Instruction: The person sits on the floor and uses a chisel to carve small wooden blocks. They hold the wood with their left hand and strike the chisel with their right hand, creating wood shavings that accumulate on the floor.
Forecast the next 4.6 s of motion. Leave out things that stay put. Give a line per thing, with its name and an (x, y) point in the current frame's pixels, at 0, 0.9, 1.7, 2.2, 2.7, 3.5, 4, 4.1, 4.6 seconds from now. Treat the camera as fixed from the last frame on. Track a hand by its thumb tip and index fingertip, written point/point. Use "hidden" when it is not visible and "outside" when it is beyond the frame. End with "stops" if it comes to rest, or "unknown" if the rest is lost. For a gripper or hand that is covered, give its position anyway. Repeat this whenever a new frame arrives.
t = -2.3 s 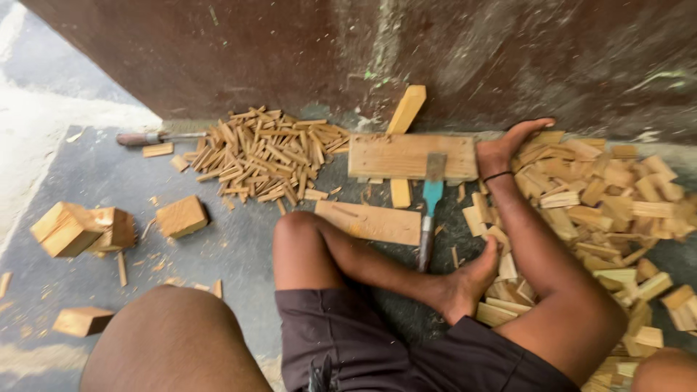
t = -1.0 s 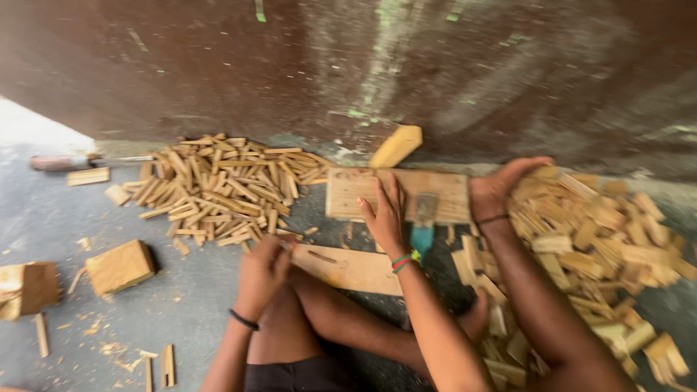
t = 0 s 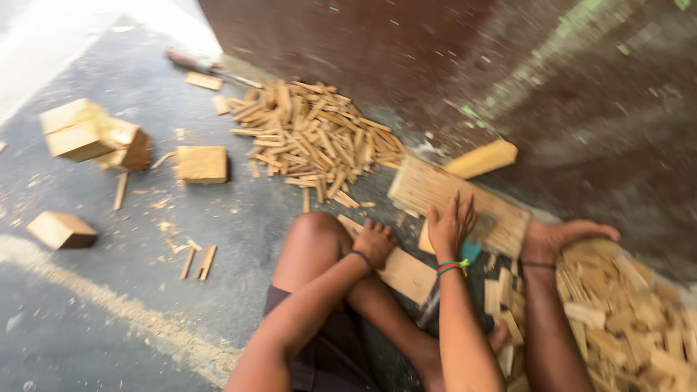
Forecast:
wide chisel with teal blade: (460, 264) (469, 257) (473, 277) (472, 287) (468, 288) (482, 291) (479, 287) (480, 285) (476, 305)
square wooden block: (203, 164) (180, 169) (243, 166) (471, 224) (483, 209) (485, 206) (481, 208) (480, 204) (473, 214)
left hand: (379, 272)/(390, 243) (204, 188)/(172, 145) (262, 192)/(243, 158) (459, 250)/(477, 197) (476, 234)/(481, 204) (477, 229)/(489, 203) (469, 228)/(485, 199) (471, 225)/(488, 192) (283, 287)/(260, 261)
right hand: (431, 206)/(456, 191) (455, 247)/(455, 241) (464, 287)/(483, 279) (434, 312)/(455, 321) (434, 314)/(456, 319) (453, 322)/(456, 324) (469, 322)/(455, 313) (471, 323)/(457, 310) (469, 334)/(455, 320)

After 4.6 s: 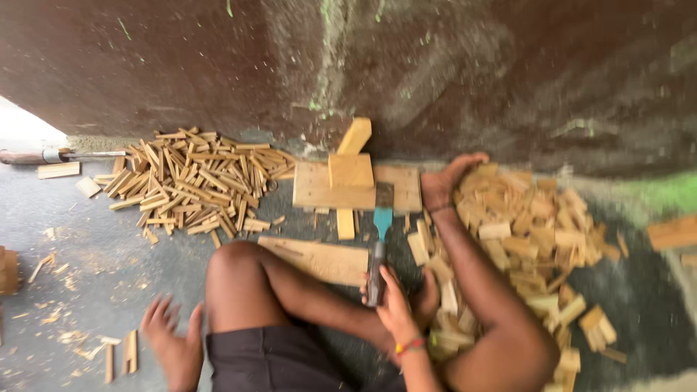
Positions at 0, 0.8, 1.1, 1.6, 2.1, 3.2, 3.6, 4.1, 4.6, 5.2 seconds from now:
wide chisel with teal blade: (380, 237) (381, 223) (382, 216) (385, 223) (380, 215) (391, 209) (389, 208) (391, 209) (391, 214) (390, 216)
left hand: (200, 307)/(165, 295) (209, 390)/(183, 382) outside outside outside (234, 213)/(231, 212) (245, 188)/(239, 185) (229, 154)/(224, 156) (243, 147)/(238, 157) (356, 172)/(343, 172)
right hand: (387, 264)/(374, 259) (373, 255)/(379, 256) (385, 249)/(384, 254) (392, 254)/(393, 257) (368, 244)/(374, 246) (371, 238)/(376, 240) (369, 237)/(375, 239) (400, 232)/(376, 240) (372, 241)/(376, 241) (371, 244)/(377, 242)

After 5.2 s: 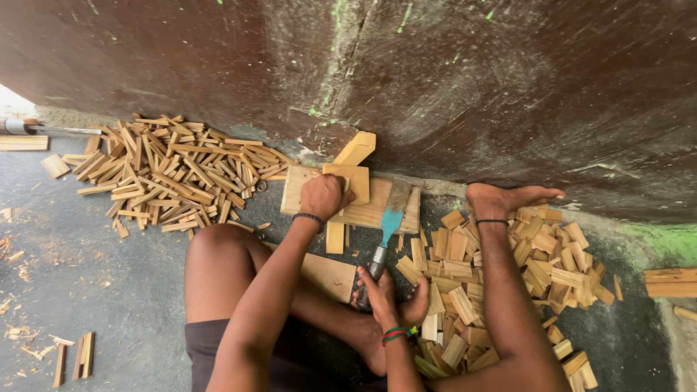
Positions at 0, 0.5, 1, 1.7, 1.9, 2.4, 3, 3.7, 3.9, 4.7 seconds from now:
wide chisel with teal blade: (383, 242) (384, 244) (383, 244) (384, 236) (381, 233) (384, 234) (389, 228) (390, 239) stops
square wooden block: (348, 183) (348, 183) (348, 183) (341, 182) (335, 183) (185, 187) (179, 191) (230, 181) (295, 184) (344, 190)
left hand: (355, 194)/(340, 191) (357, 177)/(343, 179) (285, 172)/(277, 174) (343, 211)/(330, 159) (336, 205)/(324, 161) (213, 197)/(169, 172) (136, 222)/(90, 212) (254, 181)/(211, 173) (319, 185)/(274, 170) (351, 216)/(335, 178)
right hand: (360, 269)/(367, 266) (360, 271)/(367, 270) (360, 271)/(367, 267) (357, 265)/(362, 265) (362, 259)/(366, 257) (361, 258)/(367, 259) (368, 252)/(372, 255) (366, 264)/(371, 264) (367, 267)/(373, 265) (361, 266)/(367, 264)

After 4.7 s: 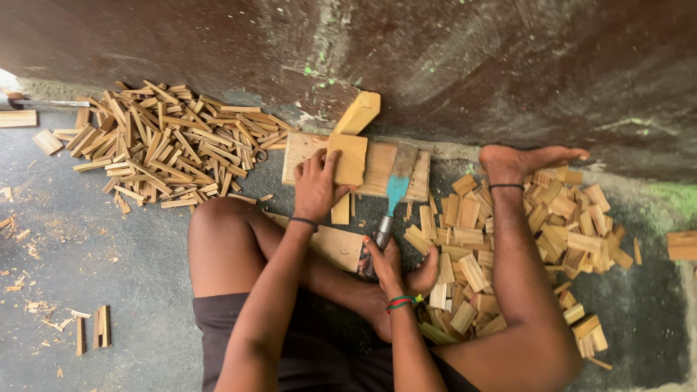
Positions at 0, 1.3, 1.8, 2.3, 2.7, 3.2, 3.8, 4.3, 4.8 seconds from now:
left hand: (354, 188)/(335, 147) (350, 187)/(344, 142) (356, 183)/(331, 132) (167, 145)/(162, 128) (186, 154)/(165, 134) (153, 89)/(109, 72) (208, 186)/(186, 165) (163, 158)/(152, 143) (183, 156)/(183, 142)
right hand: (365, 240)/(371, 237) (430, 249)/(411, 237) (386, 243)/(379, 241) (370, 237)/(375, 238) (368, 237)/(374, 237) (376, 241)/(380, 240) stops

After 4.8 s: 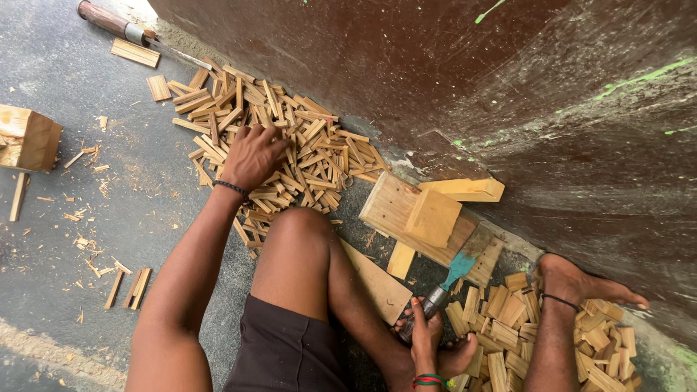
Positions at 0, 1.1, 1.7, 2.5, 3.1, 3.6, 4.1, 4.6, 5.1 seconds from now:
wide chisel with teal blade: (446, 283) (437, 286) (438, 286) (440, 289) (451, 291) (436, 322) (427, 316) (431, 316) (422, 302)
square wooden block: (432, 218) (432, 218) (432, 218) (440, 229) (455, 233) (465, 236) stops
left hand: (286, 155)/(291, 141) (434, 226)/(448, 226) (429, 223)/(446, 214) (438, 234)/(441, 216) (448, 250)/(447, 209) (482, 341)/(457, 324) (468, 328)/(450, 318) (472, 322)/(451, 310) (461, 308)/(444, 292)
right hand: (414, 300)/(418, 299) (407, 304)/(411, 302) (408, 305)/(412, 304) (409, 307)/(414, 305) (432, 326)/(430, 317) (418, 372)/(439, 348) (415, 363)/(429, 341) (420, 361)/(435, 339) (407, 339)/(426, 319)

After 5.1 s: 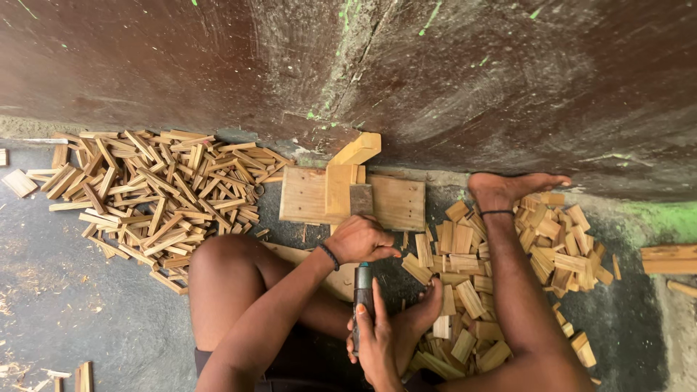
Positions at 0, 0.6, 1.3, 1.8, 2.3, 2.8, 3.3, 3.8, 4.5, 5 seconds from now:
wide chisel with teal blade: (363, 266) (363, 240) (380, 278) (379, 276) (378, 275) (371, 265) (369, 236) (390, 270) (382, 276) (383, 277)
left hand: (397, 256)/(379, 247) (399, 231)/(382, 224) (418, 271)/(400, 265) (415, 265)/(398, 260) (415, 262)/(389, 260) (408, 255)/(382, 247) (410, 229)/(382, 220) (431, 259)/(412, 251) (416, 260)/(398, 258) (417, 262)/(402, 259)
right hand: (360, 307)/(376, 279) (364, 278)/(374, 252) (387, 321)/(396, 293) (387, 319)/(396, 291) (386, 319)/(395, 291) (369, 310)/(384, 280) (368, 274)/(381, 250) (398, 312)/(405, 284) (390, 319)/(399, 291) (392, 321)/(400, 292)

